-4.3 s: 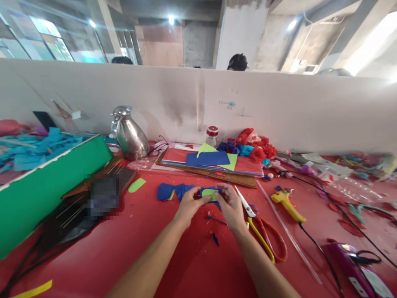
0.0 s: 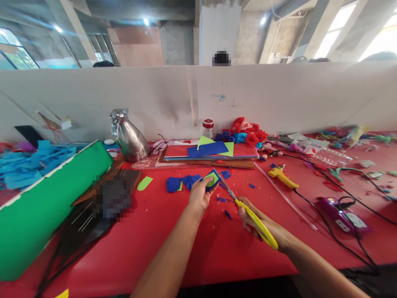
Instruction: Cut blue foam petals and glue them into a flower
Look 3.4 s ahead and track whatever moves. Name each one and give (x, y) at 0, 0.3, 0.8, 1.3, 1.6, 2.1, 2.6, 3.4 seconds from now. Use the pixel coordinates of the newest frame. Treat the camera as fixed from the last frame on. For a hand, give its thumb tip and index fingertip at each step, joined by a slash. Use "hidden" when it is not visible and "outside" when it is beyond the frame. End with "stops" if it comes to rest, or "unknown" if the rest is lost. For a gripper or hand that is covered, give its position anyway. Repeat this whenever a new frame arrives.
scissors with yellow and red handles: hidden (247, 212) (247, 213) (259, 205) (261, 203) (268, 205) (268, 205) (259, 207)
light green petal template: (211, 180) (212, 180) (213, 181) (212, 180) (212, 181) (226, 201) (226, 180) (213, 176)
stack of blue foam petal pieces: (214, 180) (215, 182) (215, 184) (214, 180) (215, 181) (223, 197) (224, 176) (213, 174)
left hand: (212, 178)/(209, 177) (213, 178)/(210, 178) (214, 179)/(211, 179) (214, 178)/(209, 178) (215, 179)/(210, 179) (226, 205)/(229, 199) (228, 183)/(225, 183) (214, 177)/(208, 179)

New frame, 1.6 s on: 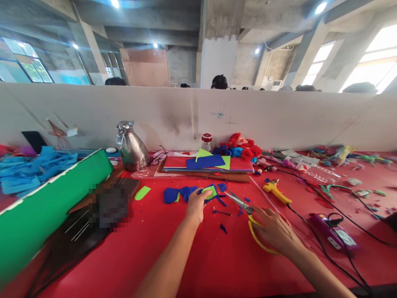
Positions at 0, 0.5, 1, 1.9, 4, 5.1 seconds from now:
scissors with yellow and red handles: (254, 215) (256, 214) (256, 214) (252, 218) (234, 222) (239, 220)
light green petal template: (209, 193) (222, 213) (222, 192) (210, 188) (211, 187) (216, 193)
stack of blue foam petal pieces: (212, 193) (219, 209) (221, 188) (211, 186) (210, 184) (215, 188)
left hand: (212, 191)/(207, 190) (222, 217)/(225, 211) (224, 195)/(222, 195) (211, 189)/(205, 191) (211, 188)/(207, 190) (218, 193)/(215, 192)
right hand: (256, 221)/(250, 210) (226, 215)/(227, 222) (223, 196)/(223, 199) (252, 229)/(247, 215) (235, 216)/(233, 233) (236, 214)/(232, 223)

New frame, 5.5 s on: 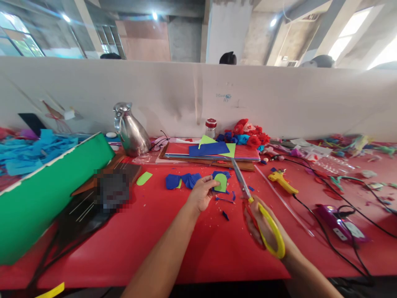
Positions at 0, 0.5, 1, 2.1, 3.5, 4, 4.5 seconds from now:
scissors with yellow and red handles: (254, 205) (242, 186) (250, 184) (237, 210) hidden (245, 188) (244, 208)
light green petal template: (220, 183) (225, 194) (211, 177) (214, 180) (214, 184) (223, 188) (210, 175)
stack of blue foam petal pieces: (220, 178) (227, 187) (212, 174) (215, 176) (214, 179) (221, 184) (210, 172)
left hand: (221, 183)/(217, 182) (229, 192)/(223, 191) (217, 177)/(212, 176) (218, 178)/(216, 176) (220, 186)/(219, 182) (231, 192)/(229, 187) (215, 174)/(211, 174)
right hand: (252, 198)/(241, 202) (230, 191)/(235, 179) (238, 183)/(242, 185) (231, 204)/(228, 210) unknown

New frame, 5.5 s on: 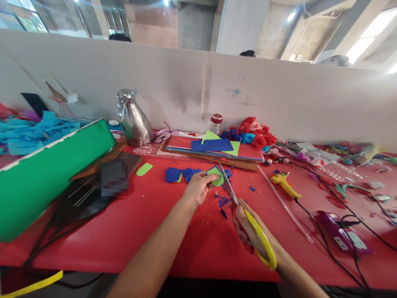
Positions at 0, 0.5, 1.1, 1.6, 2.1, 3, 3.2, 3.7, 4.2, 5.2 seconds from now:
scissors with yellow and red handles: hidden hidden (258, 211) (261, 210) (261, 202) (267, 203) stops
light green petal template: (216, 177) (216, 178) (216, 177) (215, 175) (210, 176) (200, 173) (205, 178) (233, 209) (235, 212) (235, 212)
stack of blue foam petal pieces: (216, 173) (216, 174) (216, 174) (215, 172) (214, 172) (220, 214) (227, 182) (259, 167) (252, 168) (244, 171)
bunch of blue foam scraps: (223, 202) (223, 202) (223, 202) (223, 202) (223, 202) (223, 202) (223, 202) (223, 202) (240, 183) (228, 206)
left hand: (222, 176)/(218, 175) (221, 179)/(219, 177) (221, 177)/(218, 175) (221, 175)/(220, 174) (216, 176)/(215, 171) (204, 173)/(204, 166) (209, 180)/(210, 175) (233, 198)/(234, 191) (233, 192)/(234, 182) (206, 202)/(218, 200)

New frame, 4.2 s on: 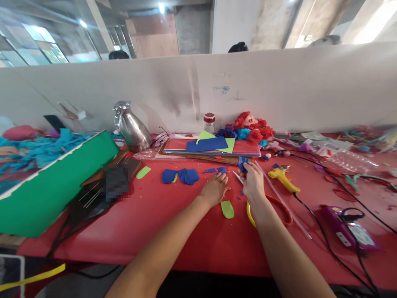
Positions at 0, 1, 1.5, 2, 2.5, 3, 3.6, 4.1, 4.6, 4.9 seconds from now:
stack of blue foam petal pieces: (243, 165) (236, 168) (233, 169) (222, 171) (213, 174) (209, 173) (212, 172) stops
bunch of blue foam scraps: (221, 181) (210, 201) (128, 279) hidden hidden hidden hidden hidden hidden hidden
left hand: (228, 190)/(229, 180) (200, 201)/(212, 198) (113, 282)/(134, 262) (157, 273)/(169, 281) (217, 175)/(214, 177) (210, 172)/(209, 174) (210, 172)/(205, 172) (215, 174)/(217, 174) (212, 173)/(213, 174) (216, 175)/(213, 175)
right hand: (243, 163)/(245, 166) (236, 167)/(237, 168) (232, 167)/(233, 168) (223, 171)/(223, 170) (215, 175)/(217, 172) (213, 176)/(212, 176) (214, 175)/(213, 178) (216, 173)/(215, 177) (221, 173)/(219, 176) (215, 175)/(215, 176)

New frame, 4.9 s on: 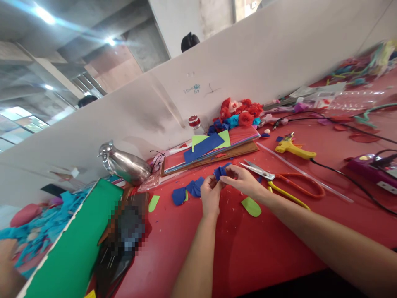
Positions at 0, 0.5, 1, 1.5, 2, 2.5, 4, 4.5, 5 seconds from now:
stack of blue foam petal pieces: (221, 173) (222, 172) (222, 172) (213, 173) (219, 170) (221, 172) (234, 160) (222, 175) (221, 171)
left hand: (224, 177)/(221, 177) (223, 177)/(221, 176) (224, 178)/(224, 176) (215, 176)/(212, 177) (215, 177)/(213, 175) (221, 177)/(222, 178) (222, 179)/(222, 181) (220, 176)/(218, 179) (213, 178)/(209, 178)
right hand: (223, 177)/(224, 178) (225, 175)/(227, 180) (222, 174)/(226, 179) (232, 164)/(234, 167) (230, 167)/(230, 167) (227, 176)/(222, 175) (237, 160)/(240, 162) (221, 177)/(224, 179) (226, 173)/(228, 164)

